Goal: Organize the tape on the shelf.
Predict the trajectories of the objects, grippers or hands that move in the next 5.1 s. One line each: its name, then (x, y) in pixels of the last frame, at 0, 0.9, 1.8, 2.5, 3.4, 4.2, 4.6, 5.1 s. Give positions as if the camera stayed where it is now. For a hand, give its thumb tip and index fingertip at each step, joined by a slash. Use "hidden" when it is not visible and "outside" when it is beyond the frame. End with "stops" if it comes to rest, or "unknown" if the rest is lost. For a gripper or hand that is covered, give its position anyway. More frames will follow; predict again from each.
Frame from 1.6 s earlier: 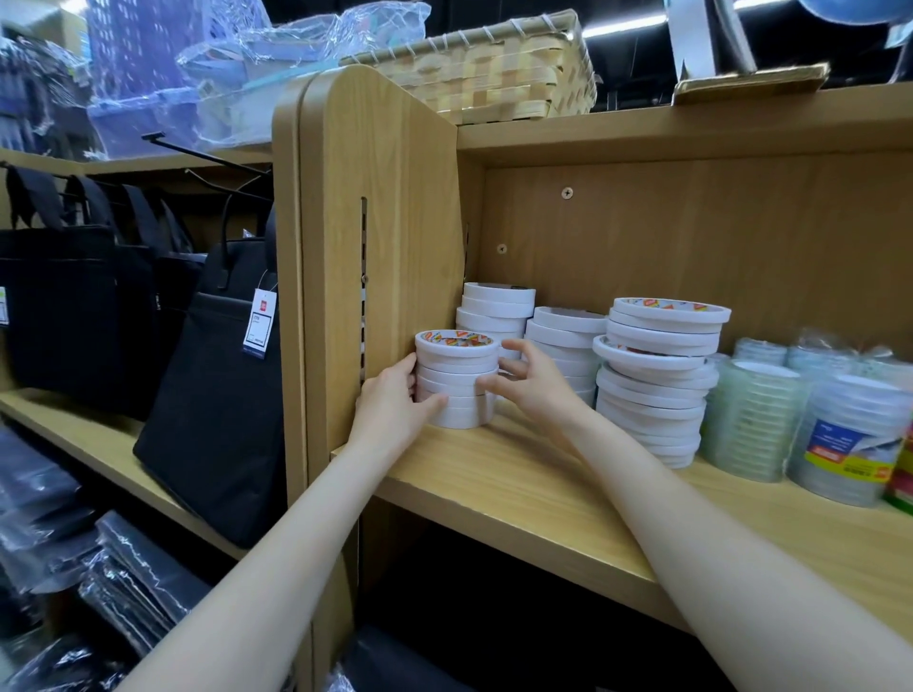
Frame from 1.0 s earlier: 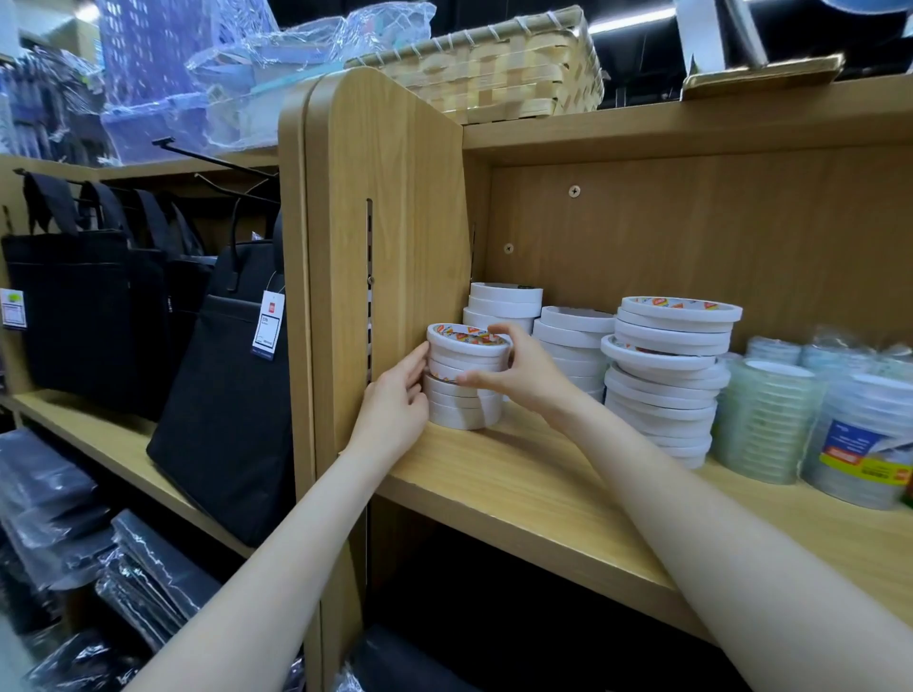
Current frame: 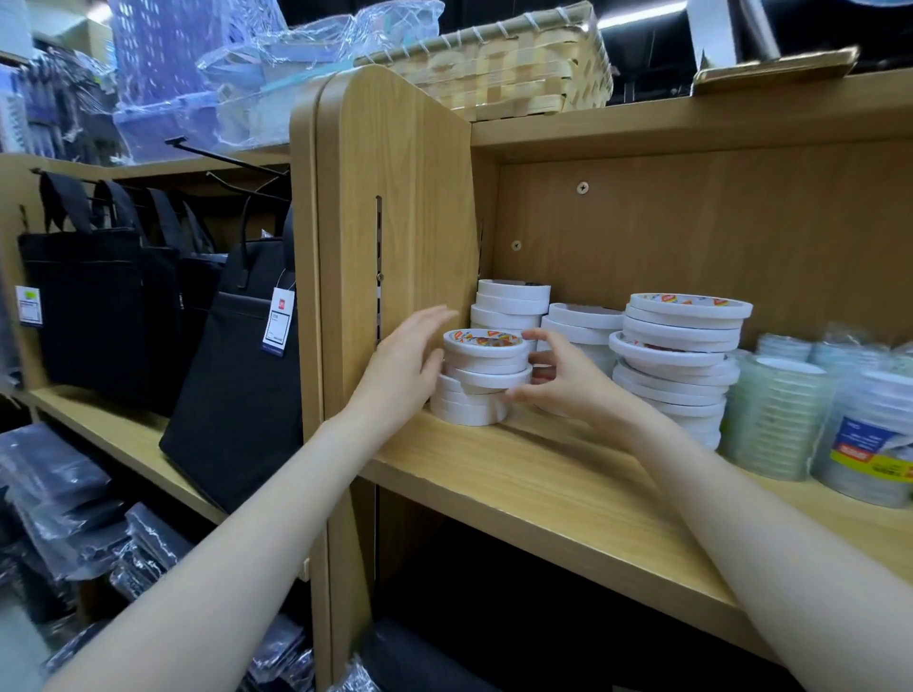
white tape roll: (489, 377) (481, 374) (539, 453) stops
small bunch of white tape rolls: (485, 350) (475, 349) (471, 360) (469, 360) (466, 368) (489, 374) (514, 379) (486, 367)
left hand: (436, 347)/(454, 305) (453, 355)/(457, 350) (454, 356)/(463, 345) (432, 409)/(428, 349) (404, 410)/(425, 375) (415, 420)/(437, 371) (433, 421)/(451, 381) (417, 416)/(430, 364)
right hand: (501, 395)/(518, 332) (469, 385)/(505, 327) (500, 368)/(483, 332) (493, 389)/(503, 375) (477, 402)/(476, 355) (489, 405)/(495, 355) (513, 412)/(523, 359) (480, 406)/(493, 359)

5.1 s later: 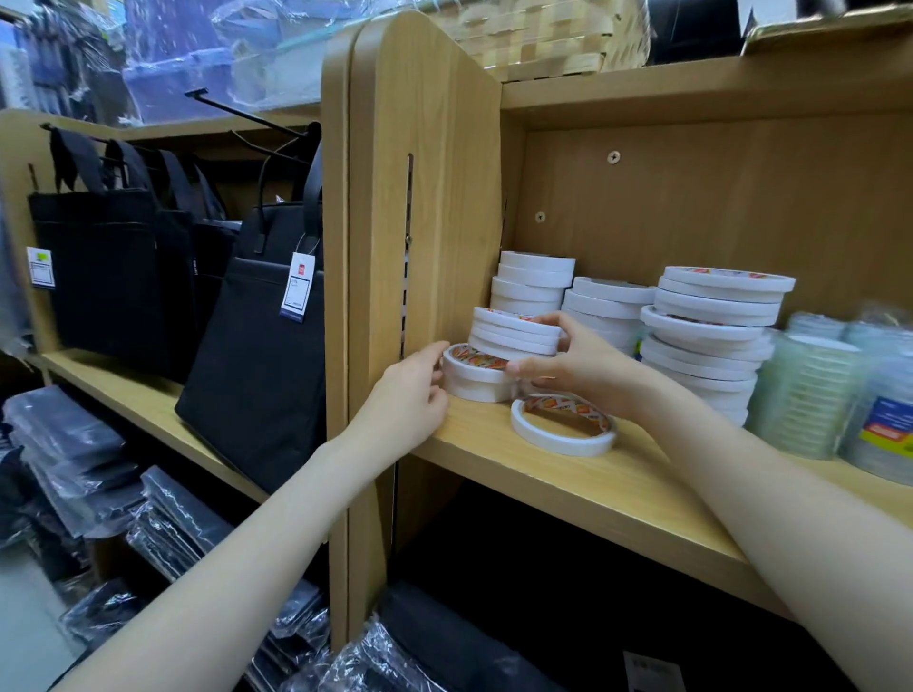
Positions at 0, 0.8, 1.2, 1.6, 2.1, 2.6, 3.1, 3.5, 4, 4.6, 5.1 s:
short stack of wide white tape rolls: (478, 374) (479, 387) (473, 391) (478, 395) (472, 409) (469, 409) (473, 413) (487, 413) (491, 411) stops
white tape roll: (564, 424) (564, 424) (563, 431) (580, 355) (458, 366) (462, 368) (466, 368) (467, 368) (478, 370) (477, 379) (485, 380)
small bunch of white tape rolls: (515, 335) (564, 364) (573, 396) (573, 396) (573, 396) (538, 318) (562, 395) (582, 389) (599, 389) (489, 321) (578, 399)
left hand: (441, 384)/(454, 333) (454, 382)/(471, 385) (454, 379)/(457, 386) (460, 387)/(456, 388) (458, 379)/(430, 300) (463, 392)/(431, 327) (472, 394)/(439, 340) (481, 395)/(447, 341) (487, 399)/(439, 333) (493, 394)/(430, 318) (506, 385)/(462, 352)
right hand: (505, 376)/(517, 330) (551, 402)/(573, 338) (594, 424)/(575, 400) (629, 335)/(608, 349) (555, 356)/(538, 342) (542, 336)/(554, 335) (568, 418)/(579, 415) (582, 424)/(579, 407) (603, 428)/(604, 411) (500, 352)/(552, 321) (582, 420)/(589, 403)

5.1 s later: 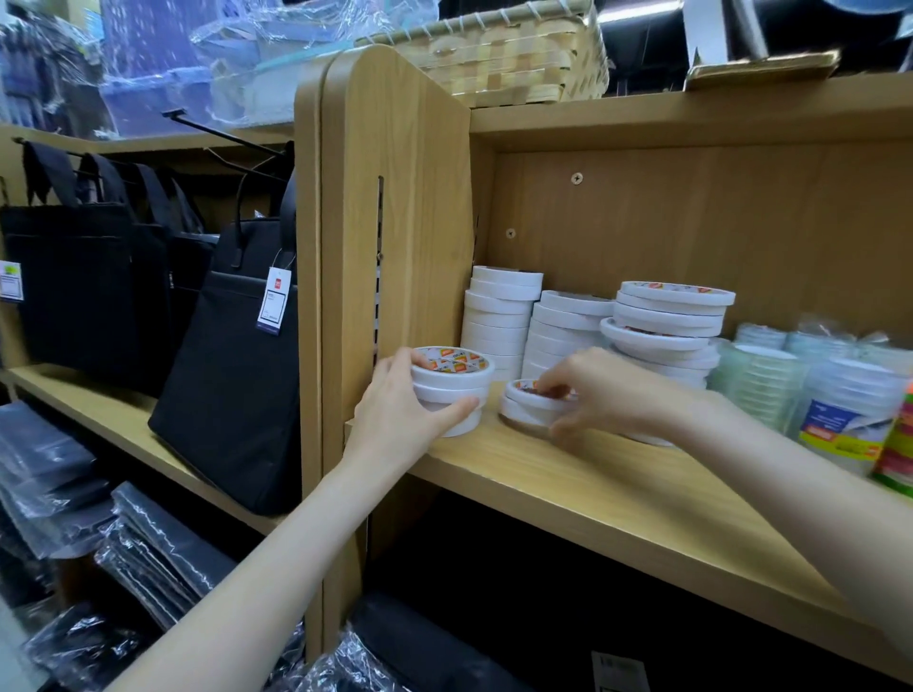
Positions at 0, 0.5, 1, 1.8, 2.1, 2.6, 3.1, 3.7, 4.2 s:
short stack of wide white tape rolls: (451, 414) (441, 414) (419, 415) stops
white tape roll: (451, 390) (441, 390) (422, 388) stops
small bunch of white tape rolls: (538, 407) (549, 412) (564, 409) (564, 409) (564, 409) (555, 411) (495, 391) (484, 383) (478, 385)
bunch of three white tape rolls: (671, 310) (671, 310) (669, 309) (573, 305) (546, 371) (557, 374) (490, 353) (477, 347) (473, 350)
left hand: (474, 394)/(433, 363) (458, 395)/(417, 339) (542, 424)/(545, 424) (500, 414)/(500, 410) (488, 395)/(491, 379) (527, 363)/(520, 339) (479, 365)/(456, 331) (467, 338)/(466, 321) (468, 327)/(478, 328)
right hand: (546, 427)/(553, 410) (557, 423)/(551, 407) (677, 343)/(684, 330) (579, 349)/(617, 331) (557, 400)/(537, 352) (568, 409)/(585, 362) (516, 382)/(535, 347) (515, 323)/(526, 311) (510, 291)/(538, 275)

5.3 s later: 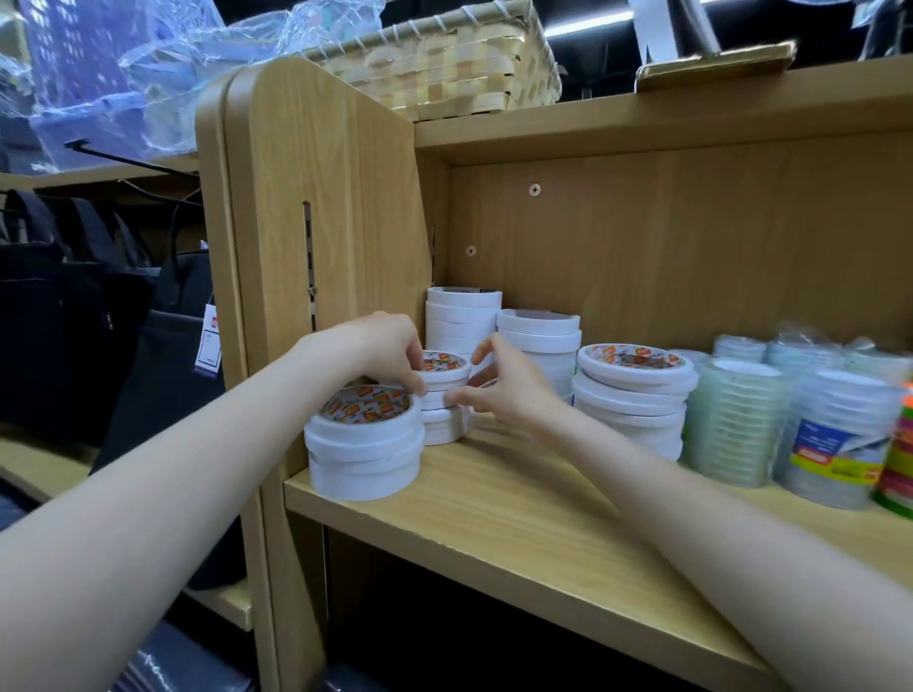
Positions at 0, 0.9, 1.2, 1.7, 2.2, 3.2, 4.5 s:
bunch of three white tape rolls: (441, 380) (438, 383) (438, 383) (436, 386) (422, 386) stops
tall stack of white tape rolls: (632, 419) (632, 419) (632, 419) (632, 419) (632, 419) (626, 429) (507, 417)
pair of white tape rolls: (636, 368) (636, 368) (636, 368) (636, 368) (636, 368) (629, 366) (512, 358)
left hand: (433, 390)/(422, 378) (434, 374)/(422, 370) (420, 371)/(419, 369) (410, 368)/(418, 368) (398, 364)/(407, 361) (418, 365)/(432, 347) (495, 441)/(475, 433)
right hand: (437, 400)/(470, 363) (444, 403)/(451, 379) (439, 398)/(461, 362) (437, 384)/(455, 367) (458, 415)/(477, 367) (621, 449)/(635, 351) (528, 459)/(547, 395)

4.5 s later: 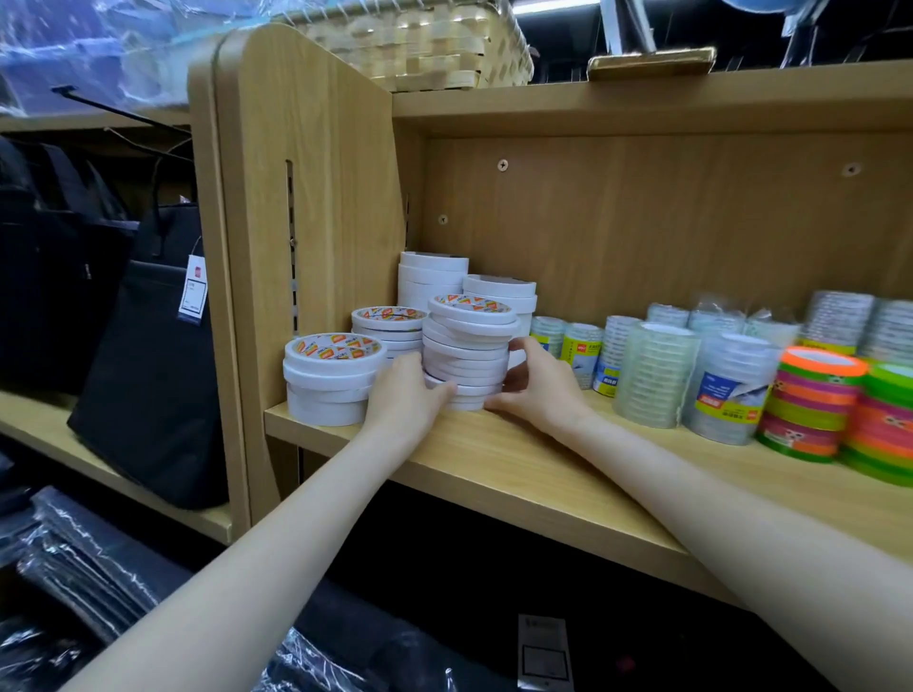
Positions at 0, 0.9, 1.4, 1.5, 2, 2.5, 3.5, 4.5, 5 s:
pair of white tape rolls: (472, 315) (472, 318) (471, 317) (471, 316) (467, 312) (385, 292) (385, 293) (385, 312) (385, 312)
thin white tape roll: hidden hidden hidden hidden hidden hidden hidden (468, 315) (485, 304)
left hand: (453, 386)/(437, 380) (454, 387)/(429, 361) (466, 347)/(438, 330) (470, 344)/(438, 321) (420, 334)/(432, 307) (338, 327)/(348, 310) (385, 374)/(349, 319) (428, 361)/(430, 323) (437, 359)/(442, 302)
right hand: (480, 401)/(502, 349) (470, 386)/(495, 346) (479, 323)/(505, 301) (487, 321)/(509, 311) (459, 322)/(472, 314) (381, 301)/(409, 302) (390, 310)/(410, 298) (478, 332)/(494, 322) (498, 326)/(503, 312)

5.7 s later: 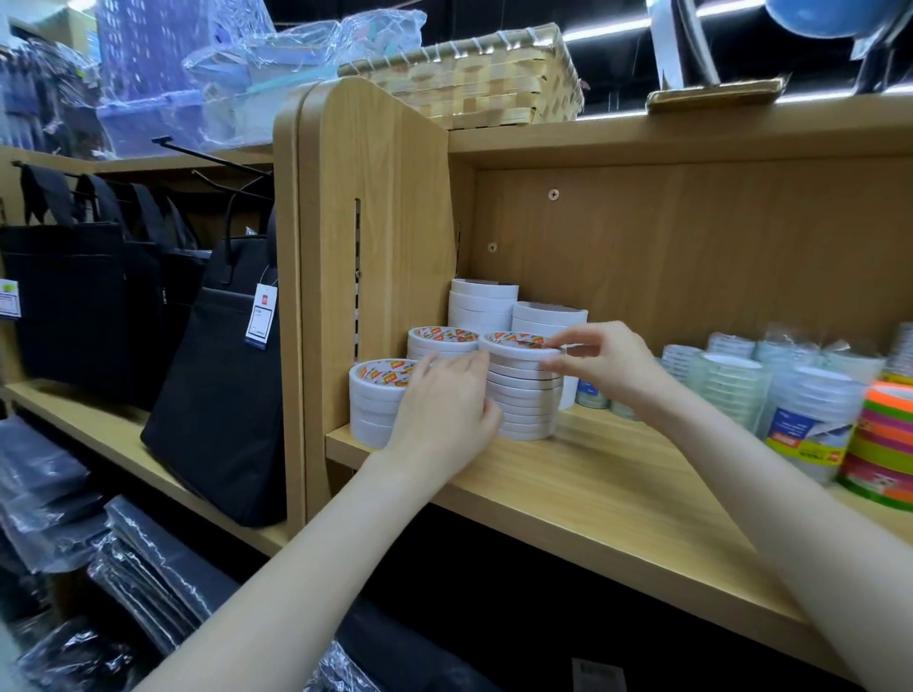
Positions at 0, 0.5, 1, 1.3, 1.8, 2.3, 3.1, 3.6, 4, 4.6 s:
thin white tape roll: (519, 345) (444, 325) (453, 330) stops
white tape roll: (485, 287) (485, 287) (485, 287) (480, 287) (495, 275) (549, 312) stops
left hand: (488, 387)/(489, 338) (438, 368)/(415, 382) (452, 327)/(435, 322) (431, 330)/(428, 331) (432, 329)/(436, 324) (419, 328)/(430, 318) (444, 345)/(452, 332) (475, 338)/(477, 319) (498, 363)/(504, 352) (480, 424)/(494, 416)
right hand: (536, 361)/(539, 346) (451, 337)/(463, 324) (537, 296)/(522, 281) (506, 286)/(496, 283) (518, 277)/(510, 274) (547, 295)/(536, 298) (518, 372)/(549, 338) (514, 398)/(561, 330) (524, 413)/(544, 409) (558, 383)/(559, 370)

